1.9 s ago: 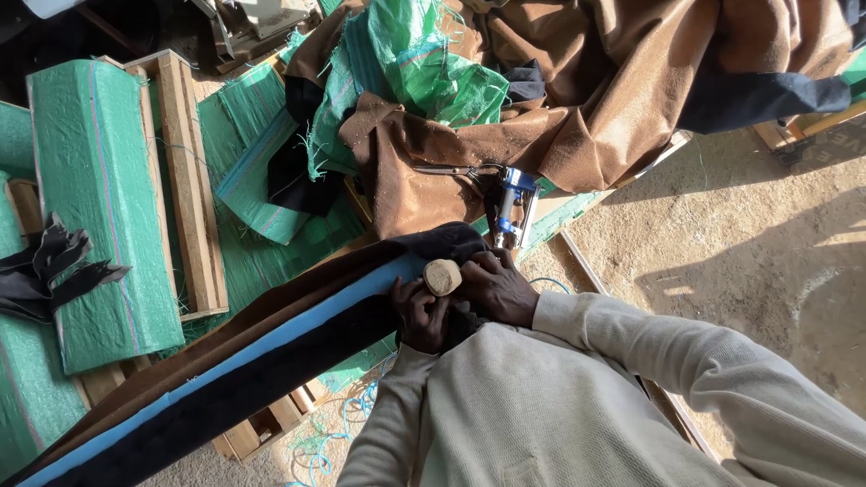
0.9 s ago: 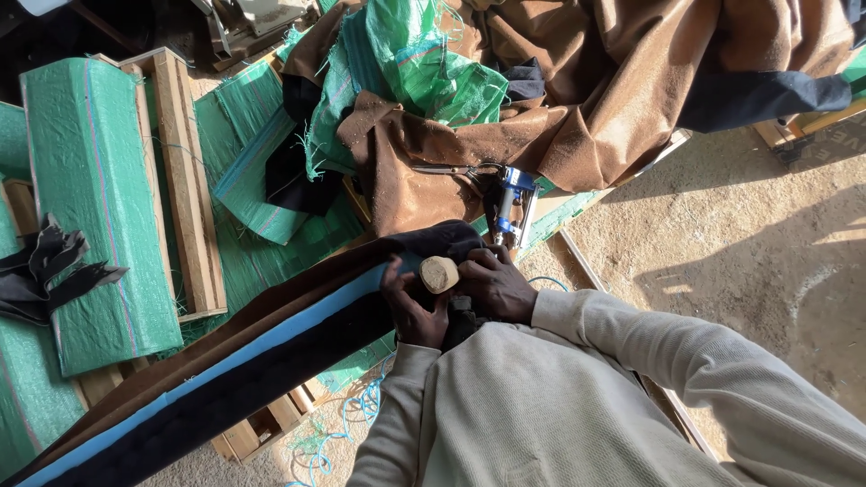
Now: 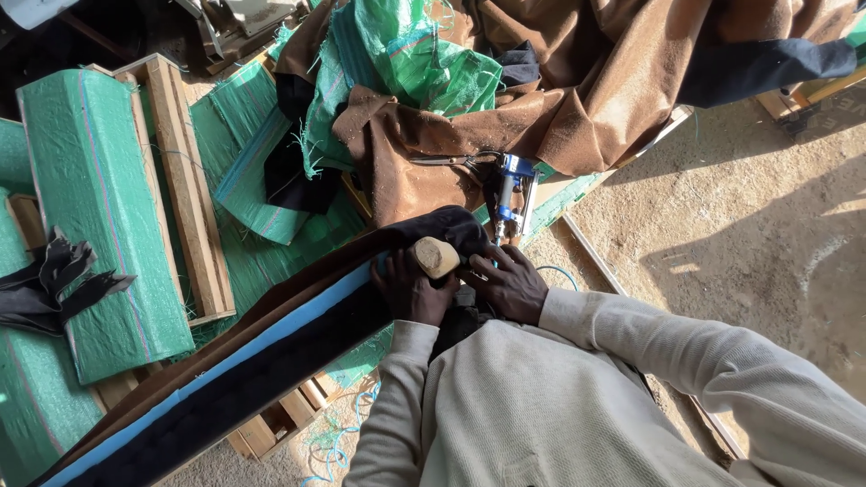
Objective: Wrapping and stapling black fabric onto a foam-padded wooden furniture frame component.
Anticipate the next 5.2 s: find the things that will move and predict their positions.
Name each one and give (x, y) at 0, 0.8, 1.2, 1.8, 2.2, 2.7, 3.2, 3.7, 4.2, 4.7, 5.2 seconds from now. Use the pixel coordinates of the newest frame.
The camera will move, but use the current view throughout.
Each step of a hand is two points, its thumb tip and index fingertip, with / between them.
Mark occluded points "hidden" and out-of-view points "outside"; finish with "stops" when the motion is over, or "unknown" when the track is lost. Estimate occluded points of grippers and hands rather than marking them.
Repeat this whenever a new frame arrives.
padded wooden frame piece with black fabric and peg leg: (277, 341) (365, 281) (378, 299) (389, 299) (398, 285) (407, 262) (401, 272) (400, 294) (403, 297) (401, 292) (402, 285)
blue pneumatic staple gun: (514, 192) (514, 192) (514, 192) (514, 192) (514, 192) (520, 175) (561, 208) (499, 328) (492, 324) (487, 316) (484, 311)
left hand: (451, 273)/(419, 251) (450, 277)/(419, 240) (443, 285)/(419, 238) (444, 283)/(415, 243) (445, 282)/(423, 247) (429, 276)/(411, 243) (438, 281)/(413, 241) (452, 288)/(431, 254) stops
right hand: (466, 283)/(466, 280) (457, 259)/(464, 253) (460, 268)/(467, 259) (474, 269)/(477, 257) (519, 252)/(521, 250) (507, 185)/(515, 187) (553, 211)/(573, 209) (495, 340)/(507, 305) (485, 337)/(497, 304) (484, 330)/(495, 292) (482, 324)/(488, 295)

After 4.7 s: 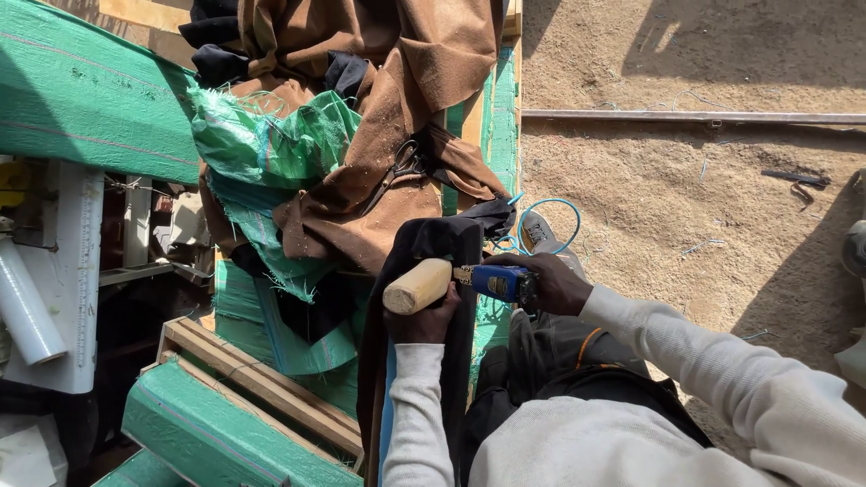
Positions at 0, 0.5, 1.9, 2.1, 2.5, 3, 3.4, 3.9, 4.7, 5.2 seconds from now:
blue pneumatic staple gun: (498, 283) (493, 279) (498, 288) (496, 293) (497, 290) (495, 288) (488, 294) (488, 318) (485, 323) (487, 338)
left hand: (458, 286)/(415, 277) (459, 284)/(409, 274) (454, 288)/(417, 288) (454, 288)/(417, 286) (451, 293)/(416, 287) (447, 290)/(408, 286) (449, 301)/(415, 281) (441, 297)/(415, 278) (429, 311)/(423, 282) (416, 301)/(410, 272)
right hand: (511, 294)/(484, 259) (504, 290)/(485, 265) (502, 300)/(488, 284) (503, 301)/(486, 287) (501, 299)/(493, 289) (497, 301)/(492, 283) (487, 304)/(485, 296) (489, 324)/(489, 317) (492, 330)/(488, 311) (490, 344)/(488, 326)

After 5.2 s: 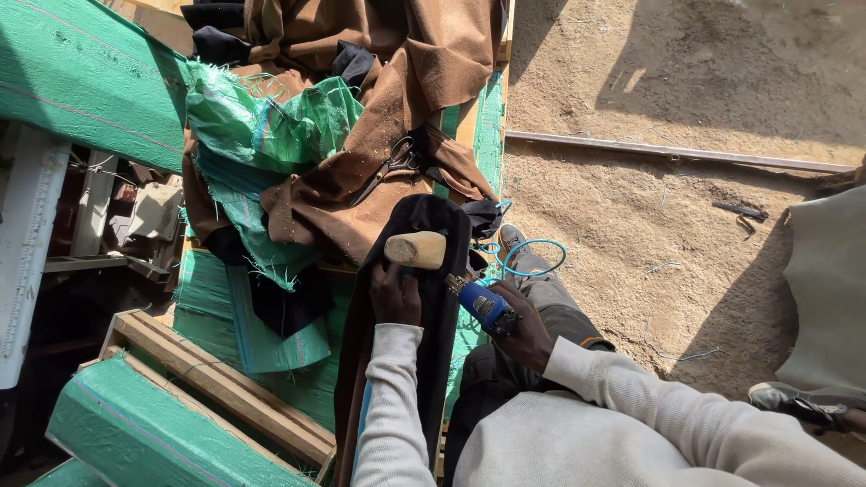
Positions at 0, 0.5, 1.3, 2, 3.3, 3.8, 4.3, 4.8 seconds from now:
padded wooden frame piece with black fabric and peg leg: (403, 318) (410, 317) (401, 319) (418, 308) (443, 278) (425, 283) (435, 277) (441, 274)
blue pneumatic staple gun: (484, 306) (477, 304) (463, 308) (581, 268) (547, 173) (573, 212) (564, 233) (561, 232)
left hand: (409, 280)/(404, 252) (420, 281)/(414, 250) (411, 277)/(406, 251) (447, 277)/(409, 251) (446, 227)/(427, 213) (420, 227)/(417, 197) (450, 198)/(469, 202) (437, 187)/(444, 182)
right hand: (483, 318)/(482, 301) (473, 318)/(477, 302) (449, 321)/(458, 307) (552, 278)/(555, 281) (534, 191)/(539, 174) (555, 228)/(565, 215) (551, 249)/(561, 232) (547, 249)/(555, 231)

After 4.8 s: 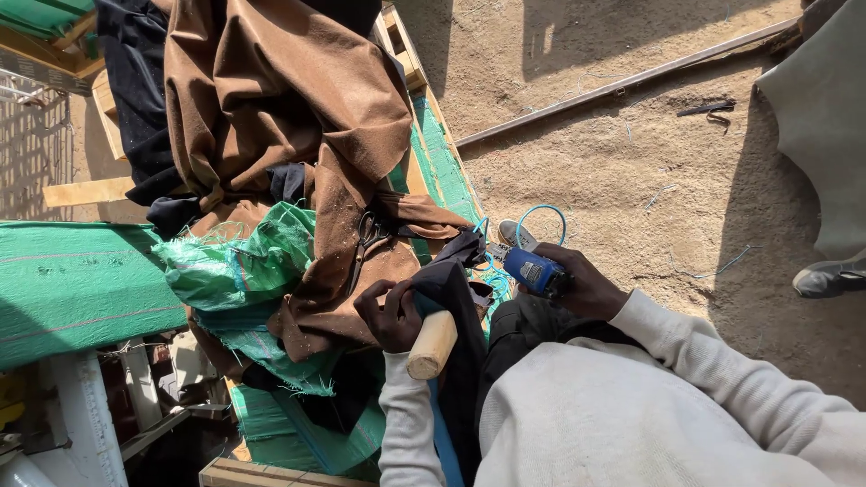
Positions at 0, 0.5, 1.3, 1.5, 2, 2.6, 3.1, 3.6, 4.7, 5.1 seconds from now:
blue pneumatic staple gun: (532, 272) (523, 277) (530, 277) (535, 273) (540, 283) (550, 287) (534, 287) (522, 292) (528, 297) (529, 304)
left hand: (405, 286)/(409, 279) (445, 311)/(438, 299) (437, 307)/(423, 309) (428, 308)/(417, 313) (431, 304)/(403, 290) (444, 307)/(414, 298) (438, 301)/(424, 303) (419, 292)/(404, 313) (410, 299)/(399, 308) (407, 294)/(398, 305)
right hand: (526, 294)/(527, 272) (525, 298)/(521, 274) (536, 299)/(528, 274) (533, 298)/(529, 275) (536, 308)/(539, 285) (544, 310)/(547, 288) (534, 311)/(533, 287) (520, 318)/(519, 294) (520, 322)/(525, 302) (519, 330)/(523, 308)

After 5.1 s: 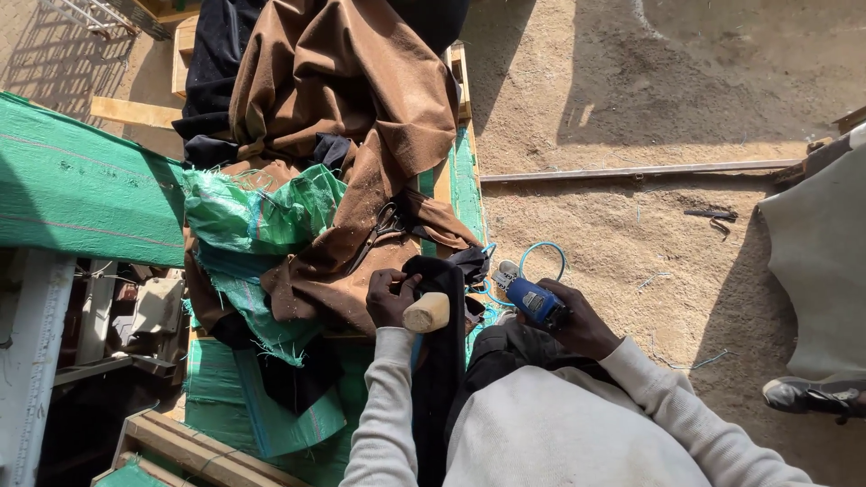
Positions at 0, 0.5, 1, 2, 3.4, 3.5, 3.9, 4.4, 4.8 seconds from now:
blue pneumatic staple gun: (533, 300) (520, 289) (516, 284) (514, 262) (467, 286) (463, 287) (465, 289) (459, 283) (457, 281)
left hand: (415, 275)/(404, 282) (390, 293)/(388, 284) (415, 298)/(403, 259) (446, 284)/(423, 304) (431, 283)/(423, 300) (430, 282)/(425, 297) (428, 281)/(425, 295) (414, 280)/(418, 290) (416, 280)/(417, 288)
right hand: (519, 322)/(526, 304) (508, 311)/(512, 294) (504, 304)/(508, 288) (501, 282)/(509, 269) (481, 294)/(469, 285) (473, 299)/(466, 285) (483, 294)/(475, 286) (478, 288)/(481, 282) (476, 290)/(478, 284)

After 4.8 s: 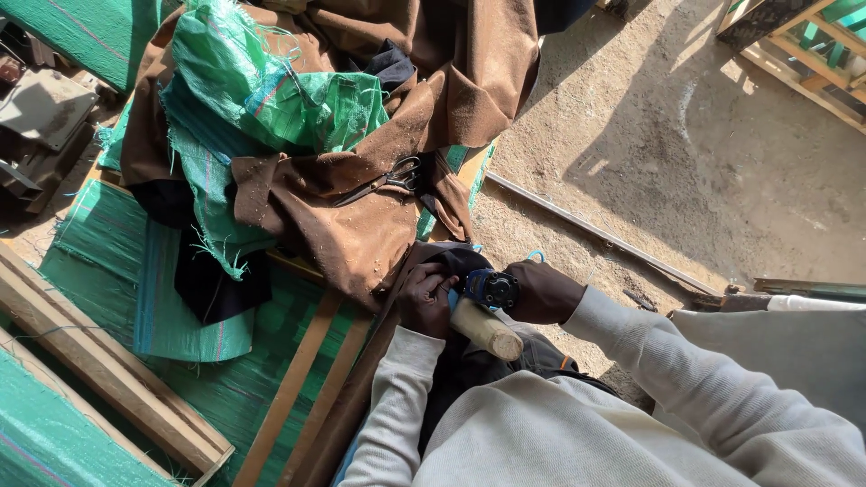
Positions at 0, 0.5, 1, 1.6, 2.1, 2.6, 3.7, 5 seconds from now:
padded wooden frame piece with black fabric and peg leg: (422, 349) (428, 351) (449, 347) (449, 353) stops
blue pneumatic staple gun: (490, 288) (493, 292) (576, 316) (569, 331) (562, 341) (556, 343) (555, 339) (556, 350)
left hand: (455, 269)/(449, 277) (464, 276)/(455, 275) (449, 267)/(467, 254) (449, 291)/(451, 294) (451, 286)/(451, 272) (452, 291)/(453, 273) (462, 285)/(471, 274) (504, 289)/(479, 280)
right hand: (509, 308)/(509, 301) (509, 306)/(507, 296) (566, 340)/(575, 339) (566, 354)/(572, 349) (555, 365)/(560, 361) (548, 369)/(554, 363) (546, 367)/(551, 360) (548, 375)/(554, 370)

